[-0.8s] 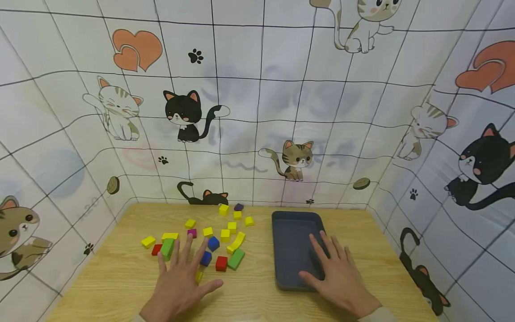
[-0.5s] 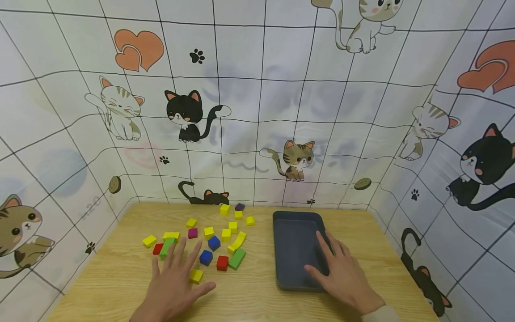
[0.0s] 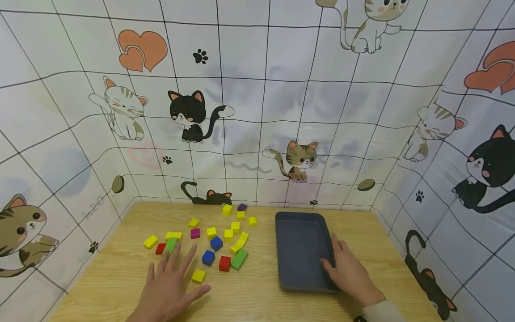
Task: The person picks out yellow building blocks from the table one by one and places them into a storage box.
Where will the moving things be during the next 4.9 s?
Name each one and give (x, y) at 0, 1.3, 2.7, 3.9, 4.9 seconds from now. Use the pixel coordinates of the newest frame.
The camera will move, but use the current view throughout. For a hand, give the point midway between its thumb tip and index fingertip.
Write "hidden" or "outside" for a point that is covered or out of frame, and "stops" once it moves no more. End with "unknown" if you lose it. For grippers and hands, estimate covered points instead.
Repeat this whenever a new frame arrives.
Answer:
small yellow cube: hidden (181, 291) (284, 251) (309, 262) (309, 262)
left hand: (207, 265) (194, 294) (293, 254) (297, 251) (253, 237)

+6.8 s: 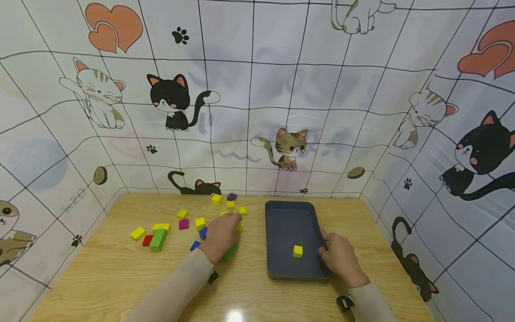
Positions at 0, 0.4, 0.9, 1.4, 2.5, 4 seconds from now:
yellow arch block: (240, 227) (250, 222) (278, 224) (293, 230) (286, 235) (286, 235)
left hand: (243, 227) (254, 222) (281, 224) (294, 230) (285, 227) (196, 258)

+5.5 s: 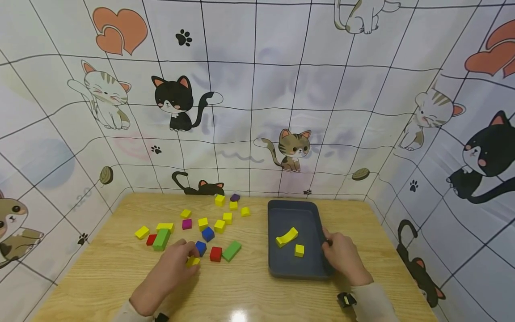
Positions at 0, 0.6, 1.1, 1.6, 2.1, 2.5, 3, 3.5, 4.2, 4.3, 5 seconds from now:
flat yellow block: (194, 261) (223, 252) (255, 251) (281, 254) (290, 257) stops
left hand: (203, 264) (230, 256) (263, 256) (288, 258) (297, 260) (298, 262) (297, 257) (273, 235) (241, 220) (239, 220) (237, 219)

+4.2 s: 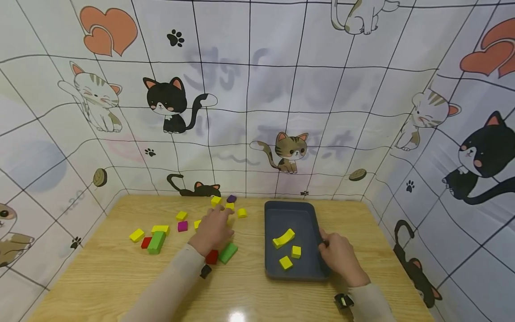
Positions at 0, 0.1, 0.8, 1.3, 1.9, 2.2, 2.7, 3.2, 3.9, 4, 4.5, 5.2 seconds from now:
yellow cube: (225, 220) (225, 220) (227, 220) (227, 220) (234, 217) (242, 216) (261, 215) (274, 224) (273, 228) stops
left hand: (237, 223) (235, 223) (233, 222) (233, 221) (240, 220) (248, 218) (268, 217) (280, 226) (280, 229) (280, 228) (261, 223) (228, 228)

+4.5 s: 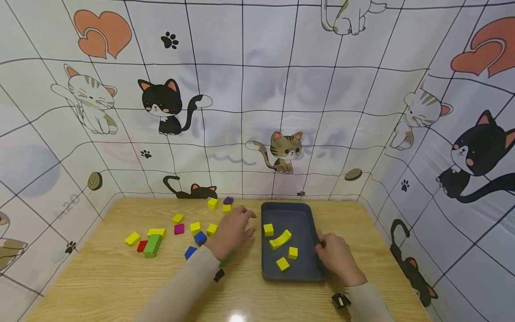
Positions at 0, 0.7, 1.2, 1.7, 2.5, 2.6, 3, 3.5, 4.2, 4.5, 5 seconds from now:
yellow cube: (212, 230) (212, 230) (214, 229) (215, 229) (220, 229) (221, 229) (227, 230) (238, 232) (252, 233) (258, 236) (267, 247)
left hand: (257, 224) (225, 229) (220, 231) (220, 231) (227, 231) (228, 231) (234, 233) (245, 234) (259, 235) (264, 239) (274, 250)

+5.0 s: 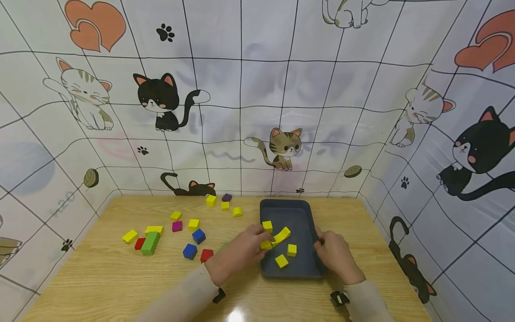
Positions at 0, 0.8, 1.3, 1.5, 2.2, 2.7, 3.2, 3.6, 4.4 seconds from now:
yellow cube: (266, 245) (270, 255) stops
yellow cube: (211, 200) (211, 200) (211, 200) (211, 200) (211, 200) (211, 200) (211, 200) (215, 204) (221, 211)
left hand: (273, 248) (275, 256) (276, 258) (276, 258) (248, 222) (226, 208) (223, 209) stops

